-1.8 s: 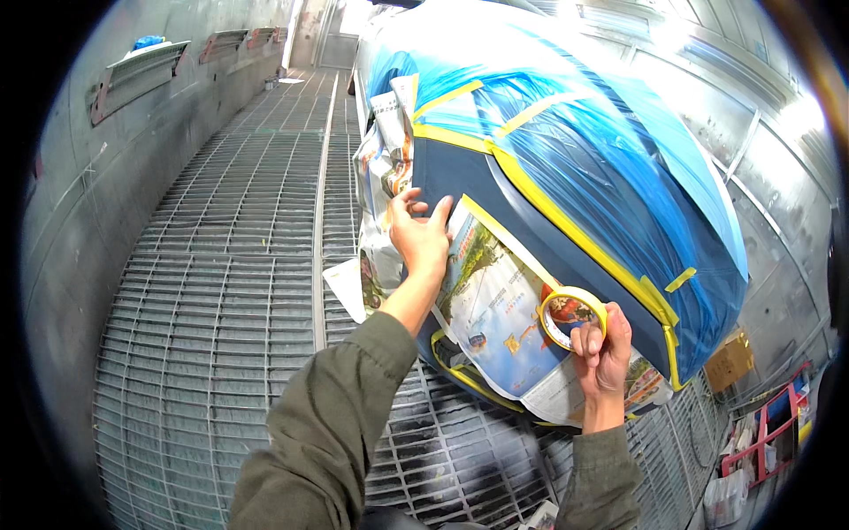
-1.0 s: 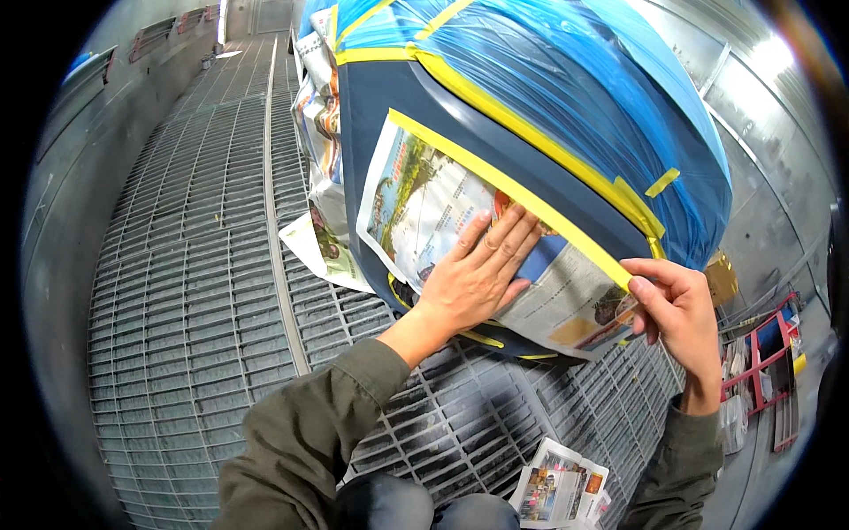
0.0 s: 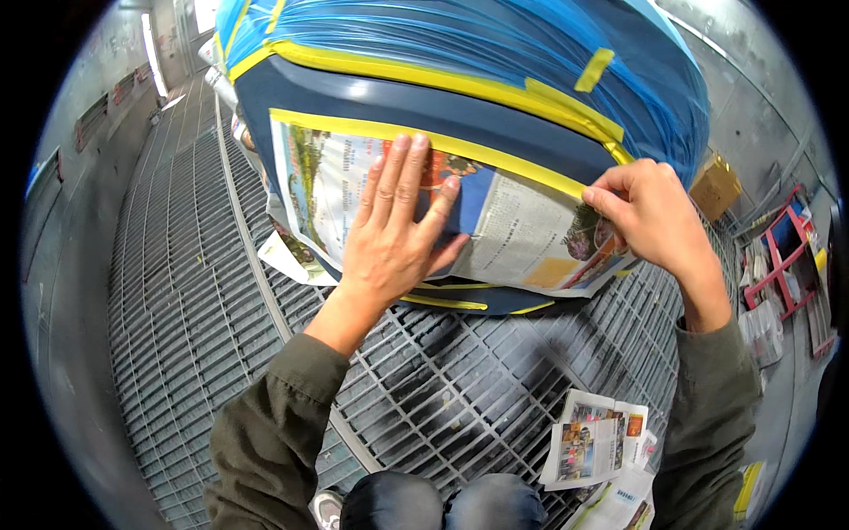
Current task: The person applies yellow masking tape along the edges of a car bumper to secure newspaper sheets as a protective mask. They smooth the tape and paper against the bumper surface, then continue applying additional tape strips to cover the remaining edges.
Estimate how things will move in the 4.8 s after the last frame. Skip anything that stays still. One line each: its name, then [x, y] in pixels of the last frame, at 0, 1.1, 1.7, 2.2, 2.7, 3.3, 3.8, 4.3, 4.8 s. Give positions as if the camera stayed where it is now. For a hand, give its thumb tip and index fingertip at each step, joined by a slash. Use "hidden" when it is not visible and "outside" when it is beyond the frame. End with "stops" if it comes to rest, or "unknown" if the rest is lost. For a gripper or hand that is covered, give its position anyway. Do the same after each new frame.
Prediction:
newspaper sheet with blue picture and yellow taped edge: [467, 219] [467, 219] [467, 219] [467, 219] [467, 219] [502, 289] [476, 446] [432, 471] [452, 465]
roll of yellow masking tape: hidden hidden hidden hidden hidden [688, 424] [636, 419] [662, 397] [544, 386]
left hand: [458, 234]/[456, 174] [596, 278]/[617, 234] [606, 281]/[627, 238] [556, 267]/[592, 217] [393, 225]/[407, 160] [455, 282]/[514, 248] [414, 488]/[395, 478] [394, 487]/[379, 485] [427, 471]/[437, 455]
right hand: [596, 191]/[601, 197] [668, 228]/[667, 229] [657, 223]/[660, 223] [650, 219]/[653, 223] [656, 223]/[659, 228] [657, 456]/[665, 452] [625, 434]/[627, 430] [677, 379]/[669, 372] [508, 451]/[512, 433]

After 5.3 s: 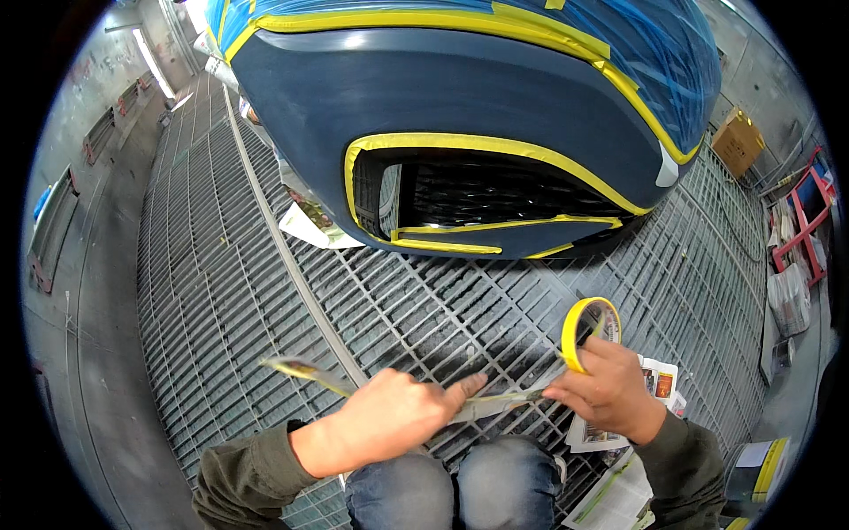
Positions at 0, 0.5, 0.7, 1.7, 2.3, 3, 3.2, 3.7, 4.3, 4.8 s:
newspaper sheet with blue picture and yellow taped edge: [478, 404] [489, 372] [501, 365] [513, 309] [533, 252] [509, 278] [524, 294] [511, 226] [479, 181] [488, 184]
roll of yellow masking tape: [592, 334] [644, 308] [652, 305] [664, 275] [718, 211] [694, 203] [711, 175] outside hidden hidden
left hand: [443, 411]/[471, 378] [388, 358]/[380, 349] [379, 350]/[372, 339] [356, 267]/[347, 262] [352, 182]/[344, 184] [338, 246]/[311, 247] [353, 268]/[347, 259] [372, 232]/[377, 232] [380, 222]/[387, 221] [375, 217]/[378, 233]
right hand: [552, 396]/[568, 390] [602, 361]/[616, 353] [611, 356]/[622, 347] [626, 315]/[632, 309] [678, 240]/[685, 248] [645, 244]/[657, 247] [655, 239]/[677, 237] [554, 47]/[601, 13] outside outside

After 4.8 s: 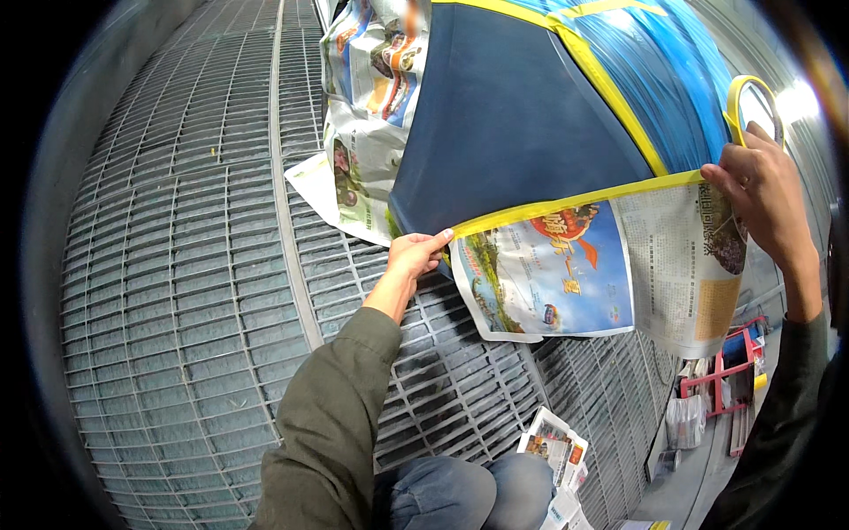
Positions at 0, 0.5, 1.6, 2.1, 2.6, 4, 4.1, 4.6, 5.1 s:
newspaper sheet with blue picture and yellow taped edge: [621, 268] [611, 273] [606, 305] [547, 297] [542, 299] [567, 413] [574, 409] [546, 312] [537, 318]
roll of yellow masking tape: [755, 114] [747, 134] [716, 265] [642, 329] [606, 362] [795, 408] [793, 402] [675, 343] [624, 359]
left hand: [451, 229]/[439, 244] [511, 207]/[501, 219] [524, 181]/[506, 189] [499, 165]/[480, 172] [503, 159]/[481, 169] [515, 338]/[522, 318] [517, 331]/[524, 306] [526, 236]/[516, 224] [497, 256]/[491, 244]
right hand: [714, 169]/[737, 180] [708, 183]/[729, 194] [687, 299]/[691, 308] [617, 316]/[614, 319] [594, 340]/[590, 341] [741, 450]/[749, 448] [744, 437]/[749, 437] [655, 337]/[652, 342] [606, 345]/[602, 347]

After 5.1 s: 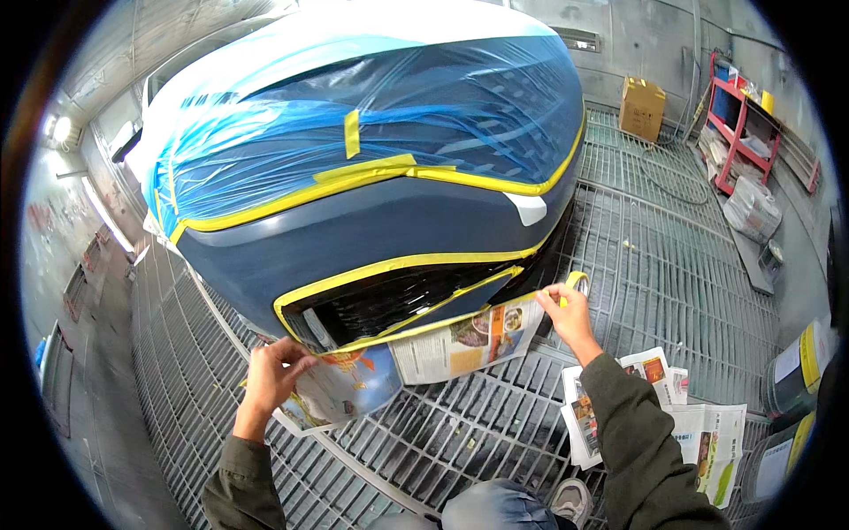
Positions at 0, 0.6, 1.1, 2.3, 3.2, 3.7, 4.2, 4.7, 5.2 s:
newspaper sheet with blue picture and yellow taped edge: [401, 363] [391, 336] [387, 315] [384, 318] [398, 316] [403, 313] [408, 312] [379, 327] [355, 334]
roll of yellow masking tape: [576, 286] [579, 238] [587, 192] [564, 243] [552, 268] [551, 266] [569, 305] [571, 303] [502, 273]
left hand: [314, 362]/[305, 358] [295, 324]/[286, 326] [291, 302]/[283, 306] [387, 333]/[389, 284] [429, 326]/[442, 277] [468, 323]/[482, 273] [503, 316]/[515, 271] [471, 326]/[465, 268] [271, 336]/[236, 311]
right hand: [539, 294]/[541, 297] [544, 250]/[546, 256] [553, 203]/[556, 211] [533, 246]/[536, 255] [517, 265]/[518, 271] [511, 262]/[512, 267] [540, 296]/[544, 305] [539, 305]/[546, 312] [436, 303]/[434, 292]

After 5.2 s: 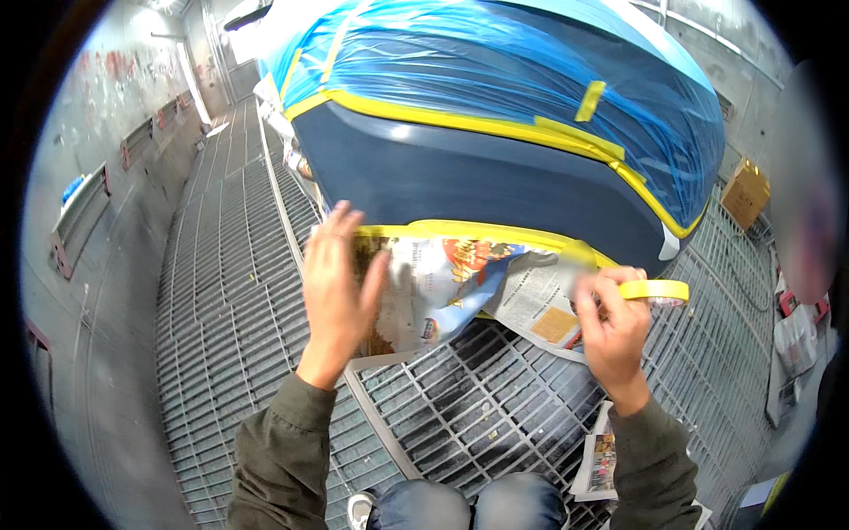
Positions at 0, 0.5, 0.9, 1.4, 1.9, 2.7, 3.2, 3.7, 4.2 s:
newspaper sheet with blue picture and yellow taped edge: [484, 291] [440, 294] [455, 294] [465, 291] [454, 295] [464, 310] [466, 325] [481, 296] [483, 278]
roll of yellow masking tape: [654, 294] [514, 228] [484, 211] [462, 204] [461, 201] [416, 232] [398, 245] [661, 303] [606, 361]
left hand: [385, 259]/[356, 215] [379, 252]/[385, 253] [402, 264]/[411, 263] [423, 268]/[438, 266] [401, 269]/[418, 268] [424, 272]/[444, 277] [416, 306]/[439, 298] [362, 311]/[353, 288] [315, 295]/[300, 277]
right hand: [582, 295]/[586, 284] [464, 252]/[438, 229] [452, 249]/[416, 235] [448, 246]/[417, 237] [447, 240]/[409, 230] [411, 284]/[405, 254] [394, 295]/[403, 263] [618, 307]/[613, 307] [605, 330]/[603, 324]

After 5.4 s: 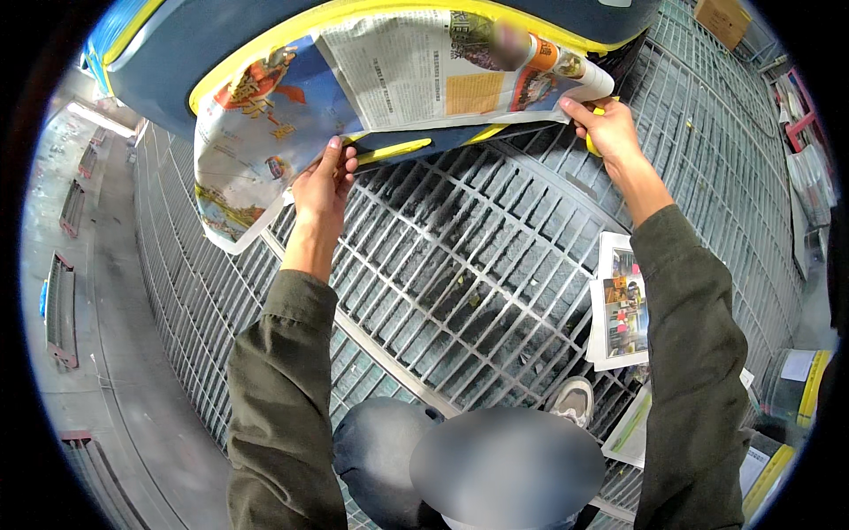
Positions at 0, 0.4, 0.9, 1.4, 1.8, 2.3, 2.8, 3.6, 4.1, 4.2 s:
newspaper sheet with blue picture and yellow taped edge: [352, 93] [360, 88] [351, 86] [378, 84] [379, 87] [368, 101] [364, 86] [375, 104] [376, 80] [377, 84]
roll of yellow masking tape: [594, 135] [605, 128] [617, 118] [622, 125] [626, 129] [619, 145] [627, 107] [480, 209] [472, 137] [471, 133]
left hand: [334, 140]/[343, 142] [340, 138]/[348, 141] [319, 141]/[328, 141] [333, 181]/[330, 171] [368, 161]/[377, 161] [356, 172]/[367, 179] [400, 159]/[411, 159] [362, 191]/[361, 179] [313, 145]/[321, 143] [310, 147]/[318, 146]
right hand: [567, 100]/[566, 100] [576, 88]/[576, 84] [595, 89]/[588, 81] [622, 58]/[612, 51] [606, 92]/[599, 83] [606, 94]/[596, 102] [637, 65]/[626, 65] [454, 170]/[457, 159] [442, 86]/[456, 88] [440, 85]/[456, 85]

